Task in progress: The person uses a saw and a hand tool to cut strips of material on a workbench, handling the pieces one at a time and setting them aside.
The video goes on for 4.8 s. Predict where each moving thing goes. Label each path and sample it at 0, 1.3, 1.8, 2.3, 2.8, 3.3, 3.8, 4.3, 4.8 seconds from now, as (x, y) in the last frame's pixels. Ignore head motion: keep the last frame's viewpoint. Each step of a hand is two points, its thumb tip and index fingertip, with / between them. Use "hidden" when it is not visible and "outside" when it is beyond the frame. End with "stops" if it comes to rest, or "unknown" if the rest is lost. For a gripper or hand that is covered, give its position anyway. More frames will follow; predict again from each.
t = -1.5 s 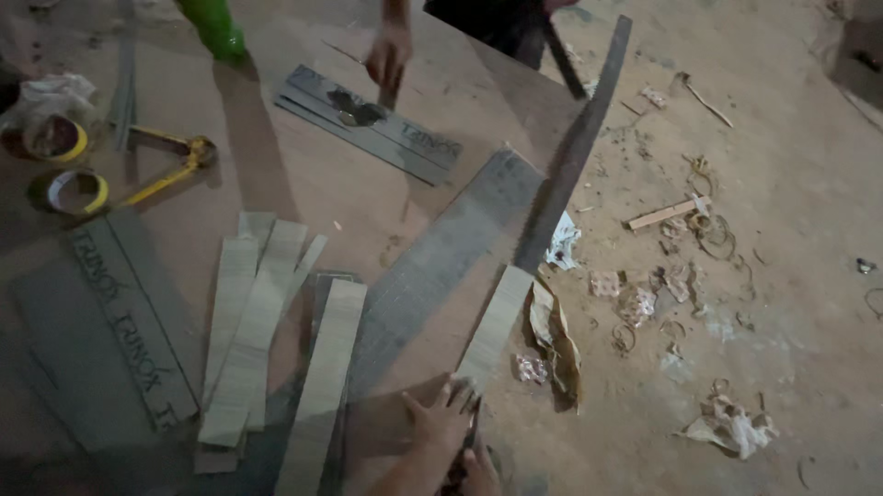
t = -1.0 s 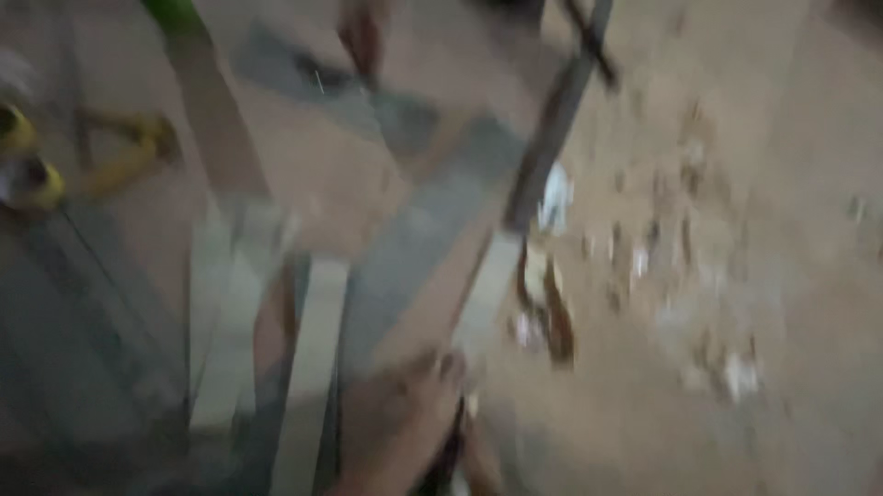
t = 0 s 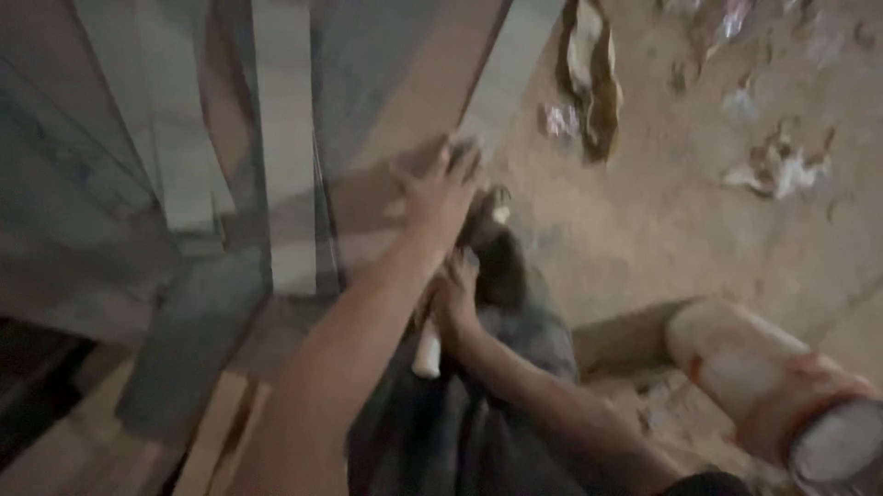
metal file with white handle: (444, 287) hidden hidden hidden (613, 218) (639, 153) (576, 85) (556, 52) (563, 50)
beige laminate strip: (499, 90) (384, 112) (149, 145) (149, 162) stops
beige laminate strip: (287, 145) (287, 145) (287, 145) (254, 181) (253, 207) (254, 222) (414, 170) (453, 153) (451, 161)
left hand: (452, 218)/(480, 173) (379, 214)/(365, 181) (246, 247)/(207, 221) (276, 232)/(225, 221) (276, 254)/(232, 248) (276, 261)/(227, 252) (426, 228)/(377, 200) (460, 209)/(418, 177) (459, 211)/(415, 182)
right hand: (446, 276)/(439, 259) (582, 214)/(590, 202) unknown

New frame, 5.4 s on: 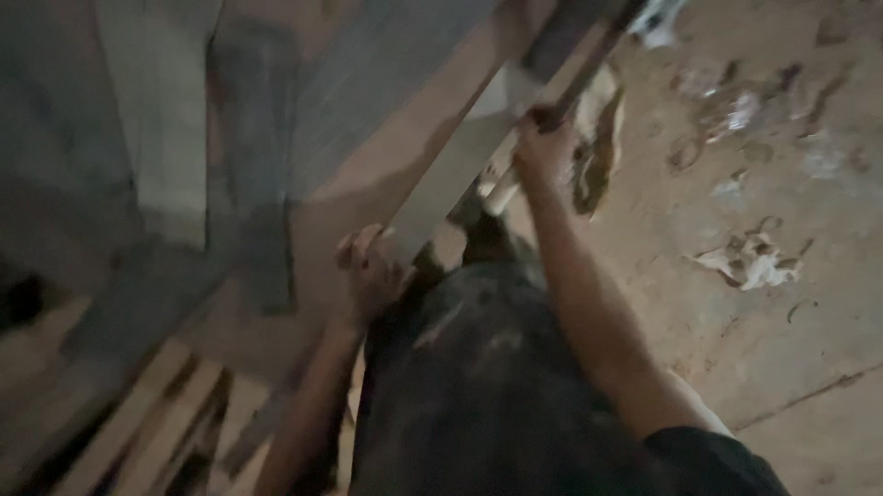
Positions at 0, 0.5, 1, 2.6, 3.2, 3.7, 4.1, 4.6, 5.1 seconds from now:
metal file with white handle: (560, 105) (529, 118) (529, 117) (571, 108) (555, 122) (546, 130) (538, 136) (540, 154) (547, 139)
beige laminate strip: (444, 179) (431, 185) (428, 197) (464, 161) (456, 176) (470, 157) (480, 143) (479, 132) (488, 134)
left hand: (413, 263)/(390, 228) (379, 300)/(367, 287) (377, 299)/(367, 289) (396, 269)/(409, 244) (473, 162)/(507, 127) (458, 180)/(479, 151) (457, 137)/(490, 109) (472, 136)/(512, 101) (499, 133)/(530, 101)
right hand: (531, 114)/(539, 109) (509, 97)/(522, 93) (508, 110)/(525, 105) (536, 109)/(541, 116) (531, 116)/(534, 123) unknown

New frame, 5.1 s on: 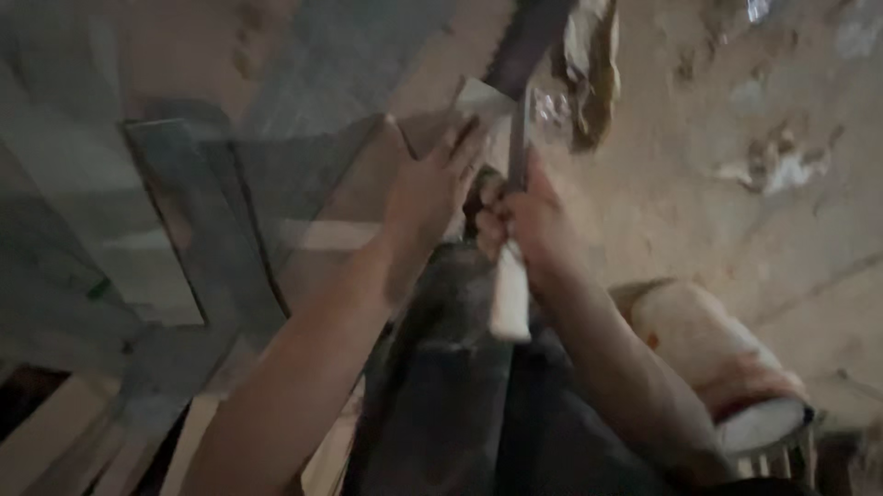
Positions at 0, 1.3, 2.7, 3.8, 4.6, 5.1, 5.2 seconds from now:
metal file with white handle: (515, 209) (487, 302) (508, 205) (468, 339) (447, 371) (429, 383) (454, 359)
beige laminate strip: (447, 186) (441, 218) (456, 200) (454, 213) (445, 244) (463, 200) (469, 193)
left hand: (458, 187)/(485, 142) (469, 189)/(500, 143) (414, 253)/(437, 226) (419, 262)/(476, 206) (437, 238)/(472, 199) (435, 247)/(476, 189) (434, 263)/(474, 200)
right hand: (500, 222)/(526, 149) (456, 295)/(469, 235) (502, 176)/(529, 144) (467, 313)/(457, 292) (450, 353)/(448, 322) (432, 351)/(422, 346) (456, 352)/(452, 335)

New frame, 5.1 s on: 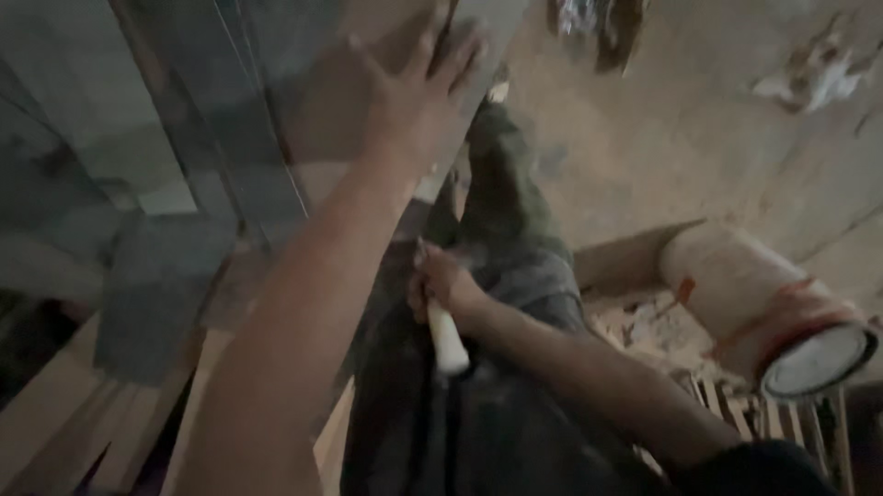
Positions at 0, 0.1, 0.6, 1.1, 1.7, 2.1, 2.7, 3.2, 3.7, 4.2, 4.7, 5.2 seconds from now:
metal file with white handle: (430, 282) (457, 259) (664, 169) (632, 102) (639, 115) (689, 99) (753, 24) outside outside (607, 1) outside (575, 8)
beige laminate strip: (466, 76) (475, 66) (437, 66) outside (59, 87) stops
dark gray laminate strip: (228, 117) (228, 117) (228, 117) (228, 117) (111, 225) (275, 217) (681, 226) (637, 81) (646, 69) (584, 110) (567, 89) (503, 104)
left hand: (435, 125)/(482, 47) (434, 142)/(480, 60) (432, 179)/(401, 125) (152, 212)/(26, 185) (209, 185)/(172, 173) (283, 175)/(268, 163) (405, 208)/(402, 179) (470, 205)/(466, 207) (499, 186)/(500, 170) (469, 201)/(450, 152) (464, 203)/(446, 157) (450, 224)/(431, 177)
right hand: (434, 247)/(423, 248) (460, 249)/(455, 236) (641, 151)/(628, 160) (638, 141)/(622, 147) (620, 145)/(608, 143) (616, 138)/(614, 129) (684, 75)/(664, 85) (556, 79)/(561, 56) (564, 18)/(572, 23) (564, 0)/(573, 5) (550, 18)/(563, 17) (556, 1)/outside

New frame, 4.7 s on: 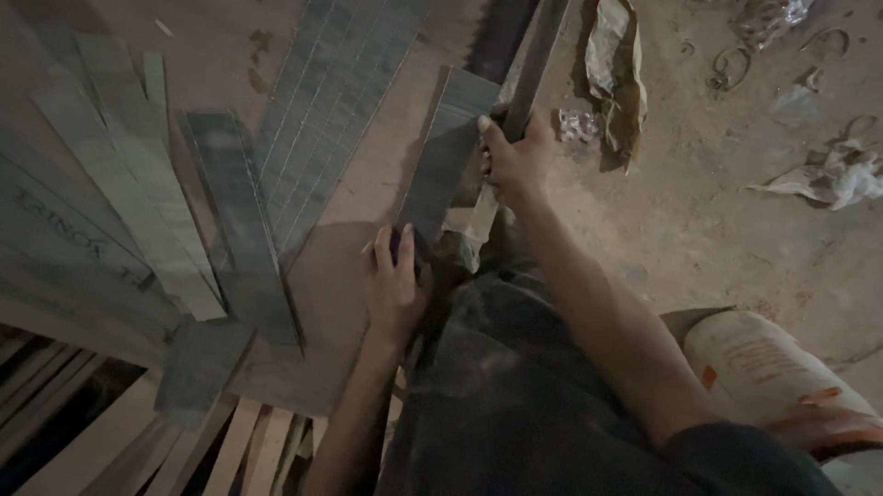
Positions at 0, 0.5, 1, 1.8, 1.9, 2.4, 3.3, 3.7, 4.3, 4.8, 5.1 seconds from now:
metal file with white handle: (519, 113) (497, 121) (515, 161) (525, 106) (525, 104) (523, 105) (528, 99) (535, 79) (526, 92) (515, 118) (501, 131)
dark gray laminate strip: (435, 179) (419, 185) (420, 232) (428, 217) (425, 215) (432, 204) (434, 191) (440, 170) (433, 184) (438, 163) (445, 152)
left hand: (426, 263)/(408, 228) (418, 281)/(399, 244) (394, 342)/(389, 322) (411, 338)/(397, 320) (413, 334)/(396, 318) (409, 329)/(393, 315) (403, 322)/(394, 304) (434, 284)/(432, 243) (454, 137)/(481, 84) (467, 147)/(482, 88) (485, 134)/(482, 115)
right hand: (479, 129)/(490, 127) (482, 118)/(493, 114) (490, 107)/(505, 115) (501, 95)/(505, 88) (499, 99)/(506, 92) (496, 104)/(509, 100) (495, 105)/(506, 104) (496, 101)/(509, 103) (486, 103)/(504, 97) (485, 130)/(514, 76) (485, 155)/(517, 84)

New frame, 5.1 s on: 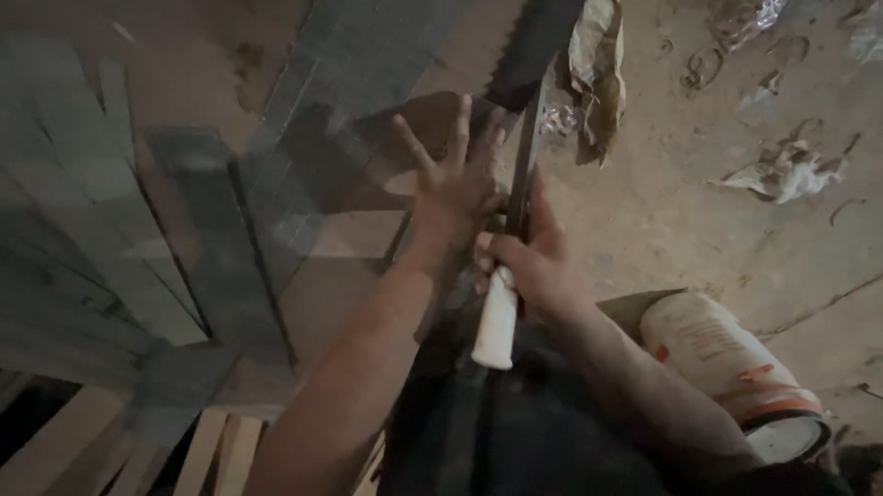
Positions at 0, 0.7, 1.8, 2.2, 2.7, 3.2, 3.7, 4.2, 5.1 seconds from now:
metal file with white handle: (519, 209) (512, 221) (501, 307) (515, 266) (513, 288) (500, 235) (518, 209) (504, 187) (476, 318)
dark gray laminate strip: (455, 214) (461, 228) (458, 209) (455, 219) (457, 215) (462, 217) (470, 213) (437, 218) (449, 215)
left hand: (497, 193)/(493, 169) (479, 195)/(514, 141) (471, 165)/(520, 118) (457, 173)/(514, 120) (453, 190)/(520, 134) (453, 179)/(516, 122) (452, 246)/(475, 196) (406, 288)/(443, 253) (428, 274)/(461, 229)
right hand: (502, 237)/(538, 156) (501, 235)/(512, 165) (465, 309)/(491, 231) (493, 301)/(518, 217) (486, 305)/(519, 219) (459, 251)/(514, 190) (469, 198)/(535, 153) (472, 176)/(530, 132) (486, 318)/(482, 277)

